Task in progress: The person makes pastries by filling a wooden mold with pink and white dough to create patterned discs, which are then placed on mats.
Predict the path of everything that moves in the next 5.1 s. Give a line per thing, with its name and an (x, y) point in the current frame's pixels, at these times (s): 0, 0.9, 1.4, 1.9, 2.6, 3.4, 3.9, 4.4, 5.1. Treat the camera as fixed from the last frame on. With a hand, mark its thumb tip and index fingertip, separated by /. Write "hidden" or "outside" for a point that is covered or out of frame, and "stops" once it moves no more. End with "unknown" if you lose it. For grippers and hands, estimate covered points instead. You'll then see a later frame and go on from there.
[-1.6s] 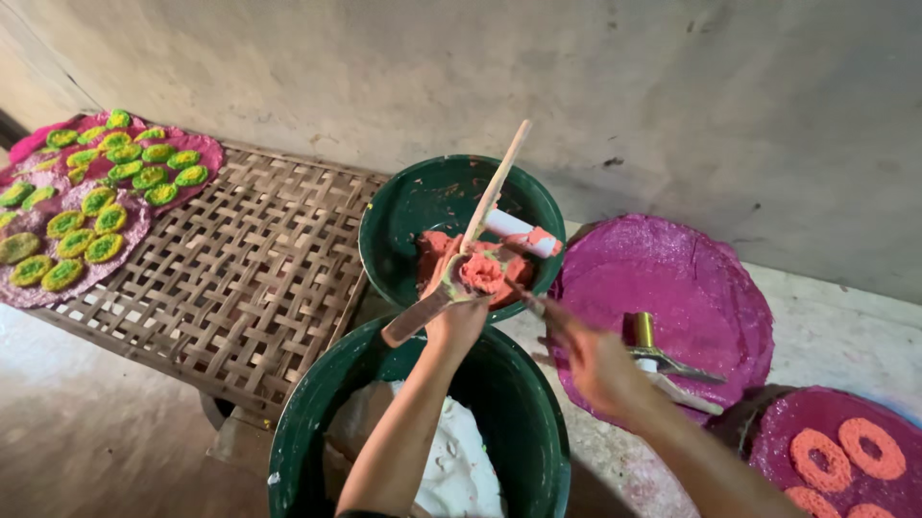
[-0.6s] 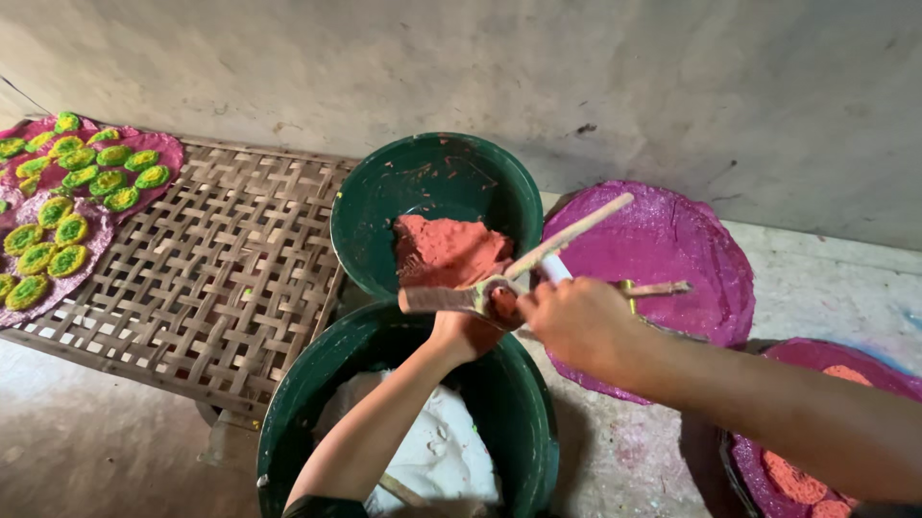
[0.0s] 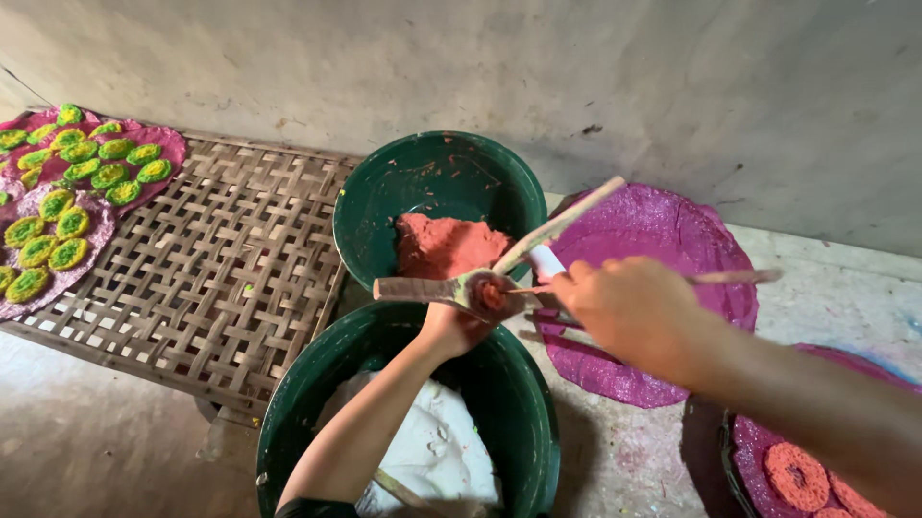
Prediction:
wooden dough press with brass barrel: (487, 291) (537, 299) outside outside outside outside outside outside outside
wooden spatula: (641, 282) (466, 214) stops
thin white ring: hidden hidden outside outside outside outside (865, 502) (881, 499) hidden
round tray with purple mats and dough rings: (814, 439) (814, 439) (814, 439) (814, 439) (886, 494) (874, 480) outside stops
left hand: (476, 274)/(497, 278) (524, 360)/(547, 328) outside/(719, 517) outside outside/(721, 476) (731, 449)/(717, 419) (847, 479)/(832, 461) (865, 486)/(853, 476) outside
right hand: (582, 302)/(568, 285) (644, 249)/(588, 175) outside outside outside outside outside outside outside

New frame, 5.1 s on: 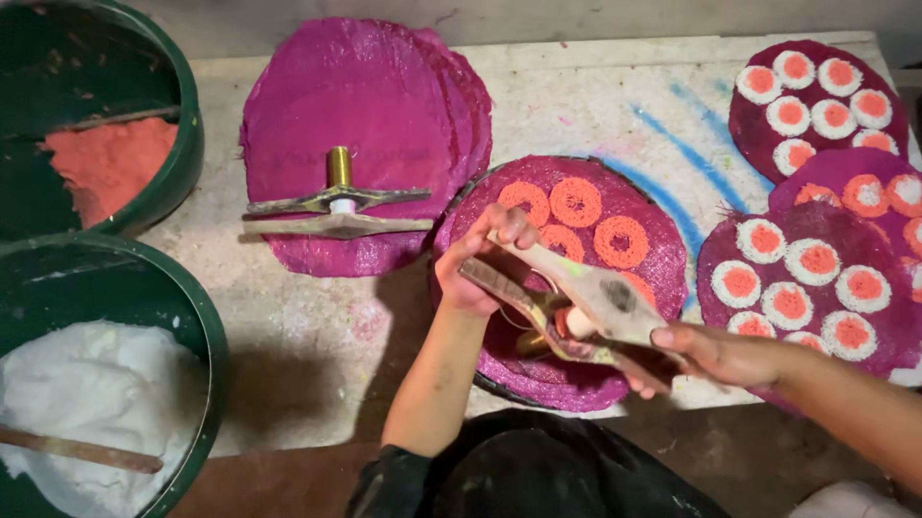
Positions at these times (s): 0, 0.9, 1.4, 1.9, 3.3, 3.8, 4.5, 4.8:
wooden dough press with brass barrel: (583, 309) (555, 280) (540, 266) (632, 270) (641, 350) (598, 321) (591, 314) (639, 324)
left hand: (469, 241)/(494, 237) (429, 223)/(449, 225) (422, 190)/(438, 203) (488, 239)/(509, 225) (540, 265)/(607, 252) (482, 252)/(509, 271) (483, 247)/(506, 267) (523, 264)/(572, 279)
right hand: (655, 330)/(632, 381) (594, 292)/(613, 339) (573, 286)/(586, 314) (689, 299)/(676, 340) (705, 373)/(678, 420) (649, 347)/(642, 361) (632, 345)/(621, 326) (716, 356)/(694, 354)

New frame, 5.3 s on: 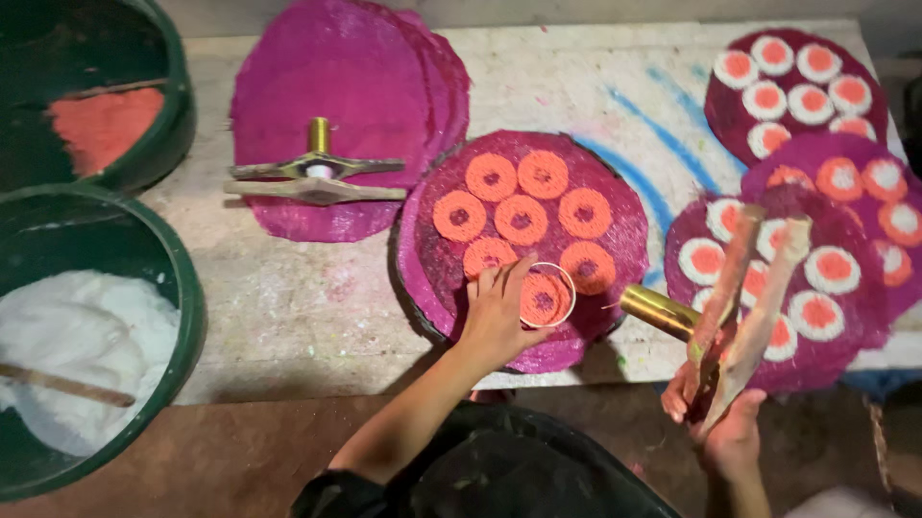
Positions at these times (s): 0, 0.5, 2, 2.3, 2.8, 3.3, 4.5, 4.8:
wooden dough press with brass barrel: (728, 324) (466, 184) (351, 111) stops
wooden dough press with brass barrel: (318, 174) (318, 174) (517, 249) (527, 244) (516, 227) (489, 197) (512, 161) (534, 192)
thin white ring: (546, 295) (325, 316) (293, 328) stops
left hand: (553, 332)/(531, 252) (341, 342)/(286, 278) (396, 147)/(422, 168) (427, 146)/(448, 168) (424, 116)/(443, 139) (389, 107)/(406, 128) (432, 64)/(440, 82) (451, 93)/(457, 108)
right hand: (773, 393)/(692, 364) (463, 249)/(474, 221) (561, 262)/(564, 284) (555, 261)/(560, 289) (549, 236)/(552, 246) (507, 201)/(519, 225) (535, 166)/(545, 176) (576, 197)/(572, 229)

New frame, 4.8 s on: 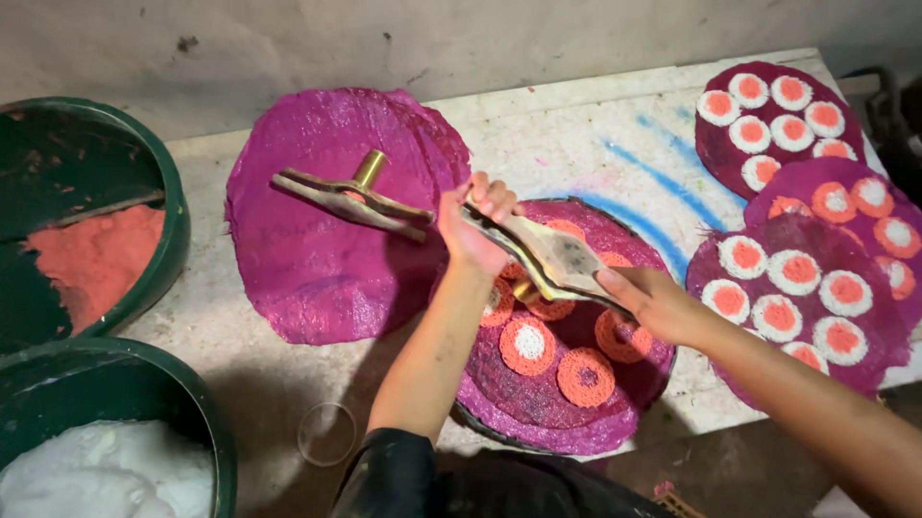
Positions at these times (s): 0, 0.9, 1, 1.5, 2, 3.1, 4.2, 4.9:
wooden dough press with brass barrel: (552, 263) (598, 312) (621, 342) (631, 382) (635, 378) (467, 418) outside outside
left hand: (466, 189)/(475, 204) (518, 216)/(526, 236) (536, 241)/(543, 262) (553, 280)/(561, 301) (572, 309)/(597, 326) (438, 398)/(457, 386) outside outside
right hand: (605, 275)/(600, 301) (647, 336)/(625, 340) (671, 361)/(657, 383) (672, 415)/(665, 404) (687, 413)/(681, 437) (528, 483)/(526, 413) outside outside

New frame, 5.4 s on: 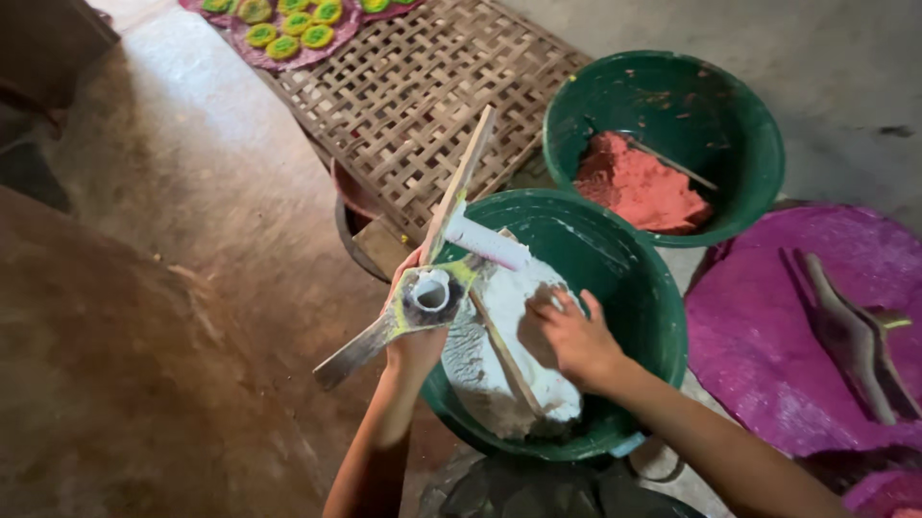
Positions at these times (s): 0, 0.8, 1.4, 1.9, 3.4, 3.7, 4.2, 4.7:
wooden dough press with brass barrel: (436, 285) (434, 282) (450, 285) (501, 316) (473, 259) (481, 254) (453, 218) (604, 386)
wooden spatula: (504, 353) (502, 278) (583, 358) (582, 325) (524, 295) (564, 285) (534, 358) (495, 372)
left hand: (447, 288)/(430, 251) (457, 284)/(432, 252) (463, 283)/(440, 254) (523, 329)/(516, 285) (476, 257)/(451, 207) (484, 267)/(472, 239) (470, 260)/(466, 234) (599, 434)/(597, 374)
right hand: (547, 340)/(531, 310) (516, 309)/(516, 301) (609, 379)/(592, 371) (551, 343)/(553, 332) (550, 337)/(530, 292) (570, 317)/(557, 276) (553, 376)/(534, 326) (748, 429)/(782, 313)

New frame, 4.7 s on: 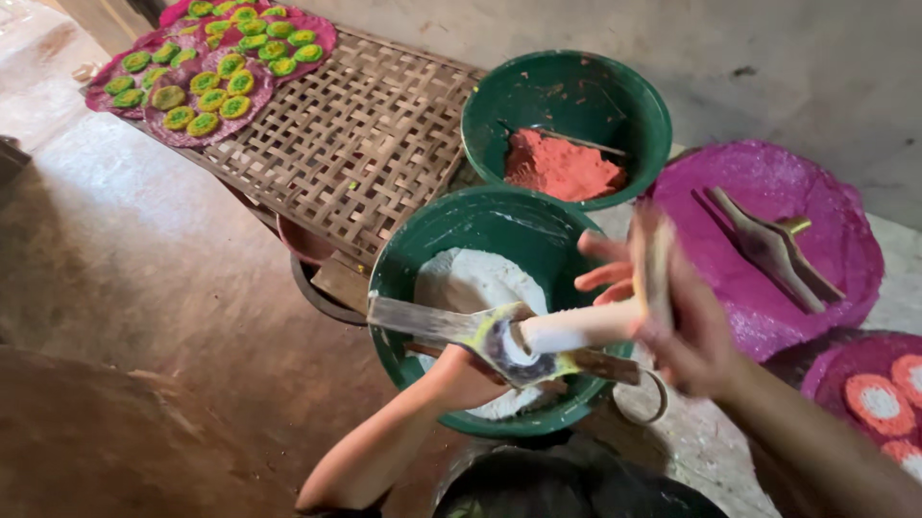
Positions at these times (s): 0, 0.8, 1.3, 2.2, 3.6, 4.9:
wooden dough press with brass barrel: (533, 340) (904, 498) outside outside outside outside
round tray with purple mats and dough rings: (864, 403) (864, 403) (878, 479) outside stops
left hand: (550, 388)/(537, 337) (833, 492)/(859, 442) (813, 505)/(772, 449) outside outside outside
right hand: (634, 329)/(630, 229) outside outside outside outside outside

